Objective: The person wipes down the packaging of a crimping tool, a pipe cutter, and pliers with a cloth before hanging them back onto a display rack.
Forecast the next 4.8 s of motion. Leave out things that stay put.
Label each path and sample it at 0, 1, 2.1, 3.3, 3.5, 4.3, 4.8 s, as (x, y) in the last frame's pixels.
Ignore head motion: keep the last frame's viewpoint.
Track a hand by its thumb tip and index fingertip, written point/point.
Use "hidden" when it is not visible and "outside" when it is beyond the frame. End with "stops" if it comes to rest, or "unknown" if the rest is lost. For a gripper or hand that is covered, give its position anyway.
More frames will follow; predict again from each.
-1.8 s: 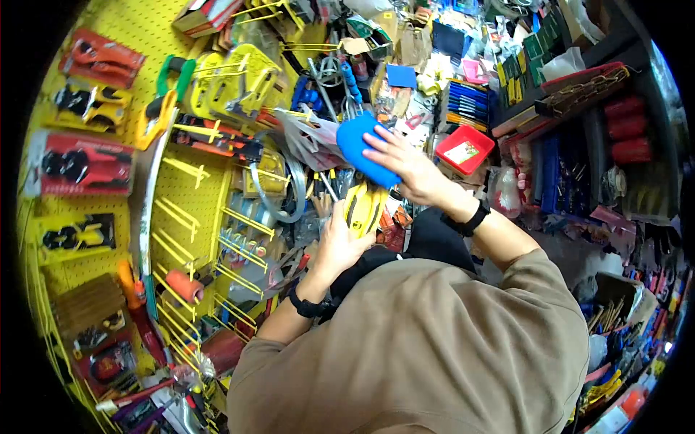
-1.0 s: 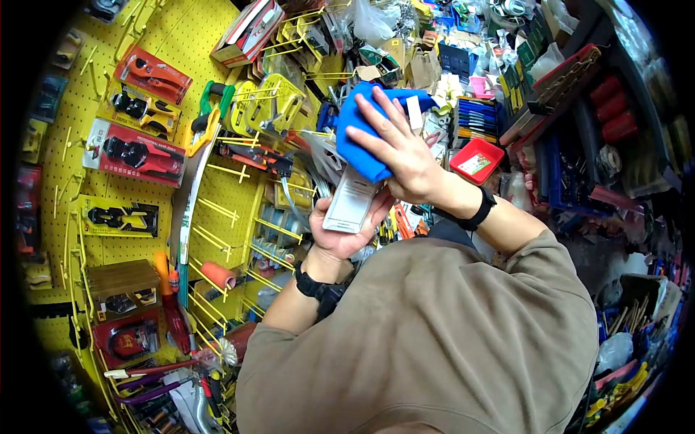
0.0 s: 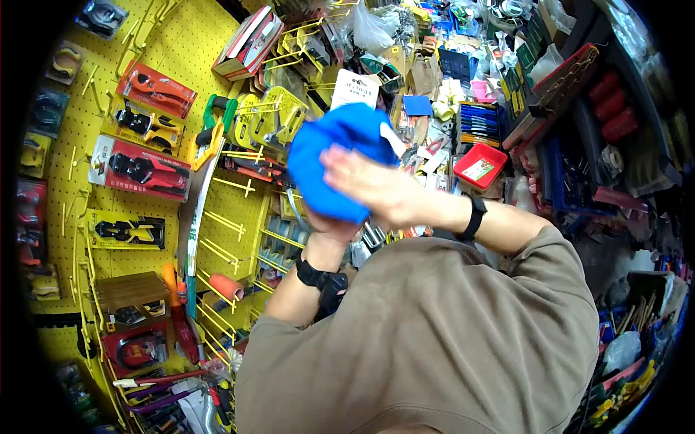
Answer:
blue cloth: (339, 157) (370, 146) (327, 136) (365, 207) (368, 207) (371, 143) (354, 174)
packaged yellow crimping tool: (353, 100) (355, 89) (386, 210) (319, 190) (329, 184) (314, 198) (350, 218)
left hand: (315, 179)/(339, 147) (327, 167)/(354, 135) (295, 159)/(337, 131) (271, 176)/(318, 150) (282, 176)/(336, 148) (258, 173)/(310, 136) (297, 182)/(314, 162)
right hand: (369, 175)/(337, 151) (382, 204)/(359, 162) (334, 177)/(309, 147) (390, 228)/(367, 227) (388, 224)/(370, 216) (374, 176)/(362, 137) (389, 193)/(365, 173)

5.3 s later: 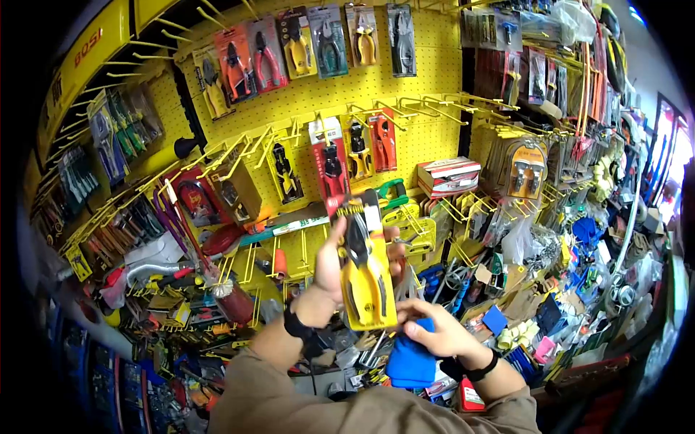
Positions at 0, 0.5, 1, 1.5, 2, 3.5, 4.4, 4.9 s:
blue cloth: (413, 356) (326, 320) (345, 262) (357, 194) (329, 114) (344, 90) (386, 243) (470, 354)
packaged yellow crimping tool: (364, 260) (297, 227) (335, 153) (304, 86) (284, 24) (303, 40) (275, 89) hidden
left hand: (334, 213)/(389, 220) (242, 184)/(310, 174) (316, 228)/(319, 207) (289, 158)/(304, 152) (274, 81)/(268, 66) (314, 130)/(308, 126) (381, 250)/(378, 204) (472, 334)/(465, 328)
right hand: (403, 322)/(396, 309) (318, 275)/(324, 273) (346, 206)/(348, 206) (329, 123)/(338, 130) (307, 41)/(314, 37) (320, 52)/(323, 53) (392, 239)/(405, 195) (476, 354)/(488, 340)

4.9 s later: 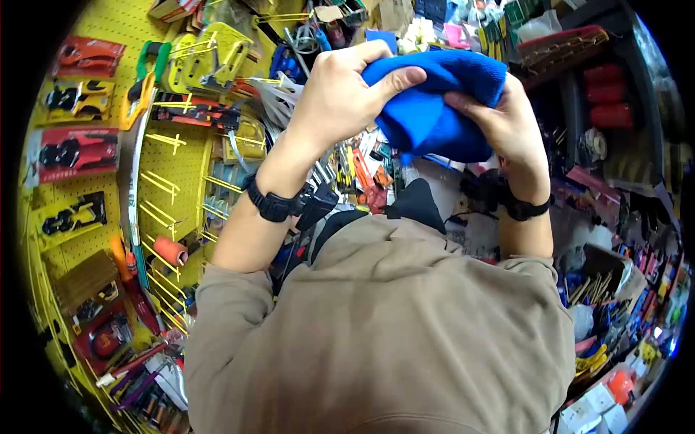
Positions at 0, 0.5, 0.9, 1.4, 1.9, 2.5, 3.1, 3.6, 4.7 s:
blue cloth: (437, 103) (437, 116) (429, 113) (430, 124) (429, 129) (394, 121) (322, 77) (246, 114) (258, 151)
packaged orange pipe cutter: (362, 168) (362, 168) (362, 168) (362, 168) (360, 167) (382, 153) (324, 159) (275, 188) (248, 101)
left hand: (412, 74)/(388, 73) (351, 142)/(351, 145) (367, 167)/(363, 170) (371, 175)/(358, 177) (370, 172)/(354, 173) (375, 152)/(386, 154) (296, 183)/(339, 167) (241, 232)/(297, 193) (224, 162)/(273, 127)
right hand: (445, 97)/(440, 65) (444, 102)/(446, 87) (433, 105)/(432, 94) (436, 119)/(434, 111) (434, 124)/(434, 118) (405, 132)/(398, 121) (336, 115)/(319, 86) (278, 140)/(248, 114) (300, 198)/(251, 195)

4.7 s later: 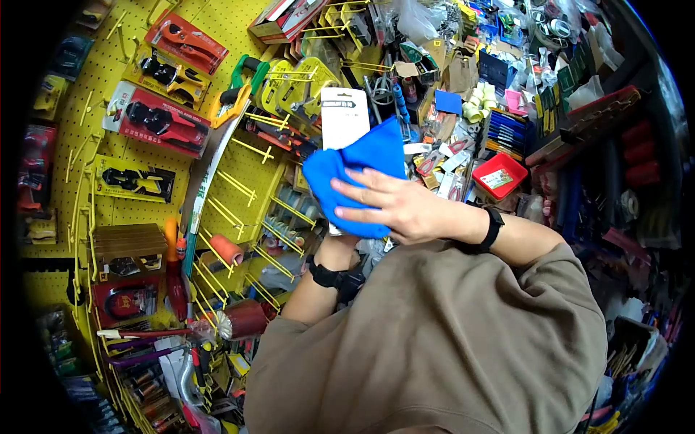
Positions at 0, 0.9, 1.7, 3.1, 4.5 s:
blue cloth: (356, 177) (399, 126) (422, 124) (415, 235) (404, 132)
packaged orange pipe cutter: (344, 136) (359, 150) (384, 181) (330, 183) (384, 217)
left hand: (318, 180)/(367, 161) (373, 170)/(359, 152) (386, 208)/(368, 169) (312, 204)/(344, 147) (352, 224)/(412, 200)
right hand: (382, 224)/(344, 211) (403, 139)/(383, 109) (411, 164)/(392, 140) (407, 198)/(396, 189) (412, 159)/(390, 138)

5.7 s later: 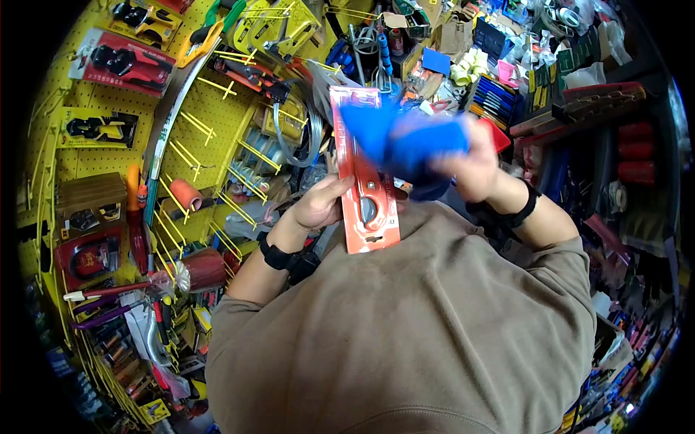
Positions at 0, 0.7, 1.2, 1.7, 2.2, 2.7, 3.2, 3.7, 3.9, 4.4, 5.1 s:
blue cloth: (404, 141) (369, 174) (358, 182) (272, 168) (271, 47) (389, 18) outside outside outside outside outside
packaged orange pipe cutter: (365, 174) (321, 118) (212, 125) (271, 172) (261, 99) (310, 7) outside outside outside outside outside
left hand: (344, 171)/(379, 168) (291, 113)/(331, 102) (219, 164)/(246, 88) (250, 160)/(218, 124) (237, 164)/(248, 144) (315, 58)/(315, 48) (259, 49)/(232, 36) (259, 58)/(248, 48) stops
right hand: (437, 158)/(410, 142) (413, 212)/(376, 197) (354, 174)/(309, 157) (235, 111)/(224, 118) (228, 14)/(240, 13) outside outside outside outside outside outside

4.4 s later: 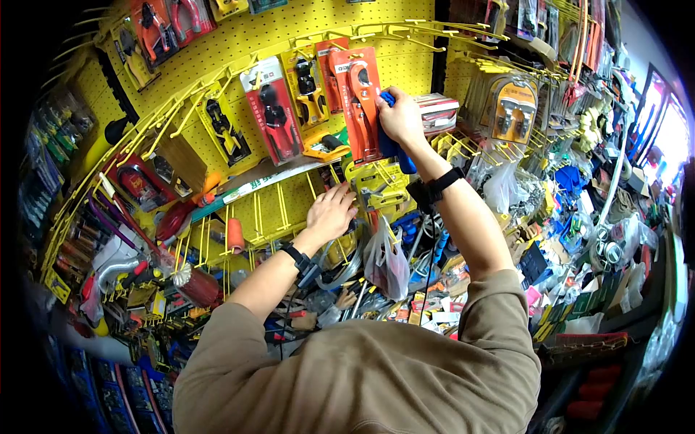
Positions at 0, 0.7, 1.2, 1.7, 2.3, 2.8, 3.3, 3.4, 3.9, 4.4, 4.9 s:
blue cloth: (391, 133) (361, 107) (373, 118) (444, 287) (486, 370) (474, 378) (461, 379) (459, 380) (454, 378) (443, 379) (433, 374)
packaged orange pipe cutter: (362, 104) (340, 79) (341, 81) (341, 81) (341, 81) hidden hidden hidden hidden hidden hidden
packaged red-handled pliers: hidden hidden hidden hidden (425, 337) (425, 337) (425, 337) (425, 337) (427, 340) (420, 339) (392, 330)
left hand: (354, 207)/(352, 191) (354, 208)/(352, 191) (354, 211)/(351, 188) (367, 238)/(368, 231) (418, 310)/(418, 306) (426, 337)/(424, 333) (421, 345)/(419, 336) (421, 345)/(417, 336) (420, 347)/(418, 345) (408, 340)/(411, 339) (383, 328)/(385, 328)
right hand: (376, 95)/(383, 95) (352, 74)/(358, 70) (374, 85)/(390, 85) (451, 292)/(459, 277) (500, 359)/(507, 355) (481, 374)/(485, 372) (466, 377)/(469, 376) (464, 378)/(467, 377) (459, 376)/(462, 376) (448, 377)/(452, 375) (438, 371)/(442, 370)

